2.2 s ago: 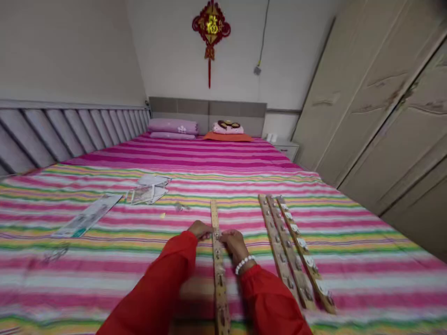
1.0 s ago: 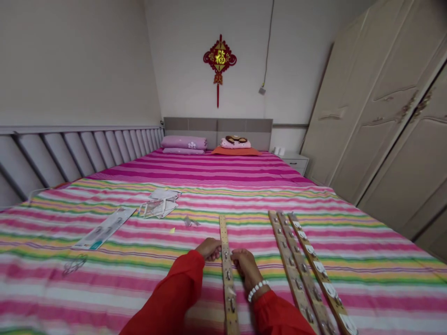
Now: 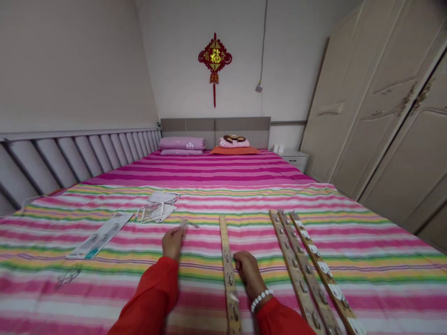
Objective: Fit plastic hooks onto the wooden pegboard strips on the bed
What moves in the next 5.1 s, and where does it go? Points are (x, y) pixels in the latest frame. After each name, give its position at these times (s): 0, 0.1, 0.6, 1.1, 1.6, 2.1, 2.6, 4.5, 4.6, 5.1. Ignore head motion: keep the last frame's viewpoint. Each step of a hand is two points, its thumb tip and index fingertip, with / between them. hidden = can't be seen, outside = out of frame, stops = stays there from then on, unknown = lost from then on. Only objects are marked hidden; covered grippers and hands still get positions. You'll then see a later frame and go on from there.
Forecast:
clear plastic hook: (184, 225) (191, 229) (218, 238) (229, 238) (225, 236) (225, 239) stops
left hand: (185, 226)/(184, 232) (192, 231)/(190, 235) (217, 241)/(217, 237) (228, 242)/(225, 243) (226, 237)/(223, 241) (223, 239)/(220, 242) (223, 240)/(218, 241) (197, 222)/(192, 228) (198, 223)/(191, 227) (204, 227)/(202, 226)

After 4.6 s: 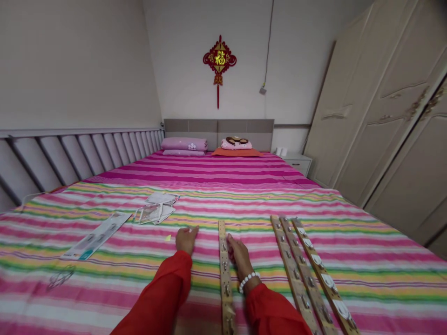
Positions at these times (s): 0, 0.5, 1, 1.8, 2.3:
clear plastic hook: (192, 229) (198, 228) (209, 245) (218, 253) (222, 231)
left hand: (196, 226)/(189, 230) (202, 231)/(200, 230) (211, 249)/(213, 252) (213, 248)/(214, 255) (223, 227)/(219, 229)
right hand: (229, 233)/(231, 248) (231, 234)/(232, 247) (227, 237)/(228, 244) (221, 244)/(222, 249) (226, 229)/(227, 229)

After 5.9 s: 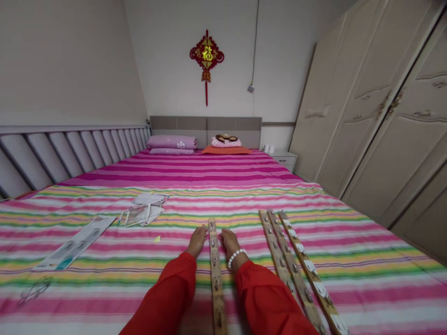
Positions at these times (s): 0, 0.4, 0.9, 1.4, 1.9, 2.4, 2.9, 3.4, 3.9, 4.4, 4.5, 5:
wooden pegboard strip: (216, 272) (216, 272) (218, 279) (221, 279) (258, 274) (265, 282) (270, 290) (270, 290) (270, 290) (270, 290) (272, 288) (231, 290)
left hand: (207, 220)/(208, 230) (204, 260)/(206, 260) (203, 284)/(203, 279) (203, 284)/(203, 278) (204, 286)/(203, 280) (203, 289)/(202, 283) outside outside/(147, 299) outside/(185, 294) outside outside outside/(219, 292)

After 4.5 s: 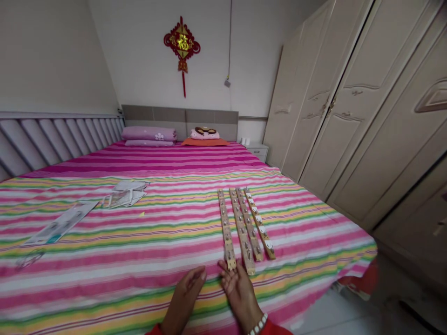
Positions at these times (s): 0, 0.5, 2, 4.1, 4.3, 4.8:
wooden pegboard strip: (226, 227) (198, 228) (166, 235) (182, 233) stops
left hand: (208, 274)/(207, 269) (211, 258)/(193, 241) unknown
right hand: (234, 255)/(228, 261) (210, 258)/(206, 254) (178, 258)/(175, 258) (194, 264)/(188, 261) (188, 260)/(184, 256) (233, 274)/(225, 279)

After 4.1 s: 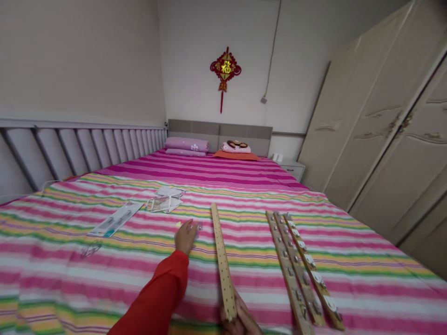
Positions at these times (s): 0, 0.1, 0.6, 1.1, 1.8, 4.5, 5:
wooden pegboard strip: (285, 265) (285, 265) (285, 265) (287, 266) (241, 245) (211, 261) (214, 261)
left hand: (196, 223)/(194, 220) (203, 232)/(203, 227) (223, 259)/(220, 245) (223, 261)/(221, 247) (230, 274)/(232, 263) (197, 215)/(199, 221) (195, 209)/(195, 216)
right hand: (235, 301)/(226, 292) (229, 293)/(221, 284) (286, 334)/(271, 334) (317, 331)/(306, 329) (263, 291)/(258, 295) unknown

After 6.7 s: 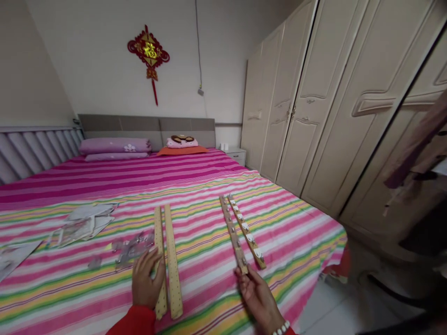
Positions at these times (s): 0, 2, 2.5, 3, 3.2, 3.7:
wooden pegboard strip: (233, 234) hidden hidden (170, 252) (179, 248) (179, 250)

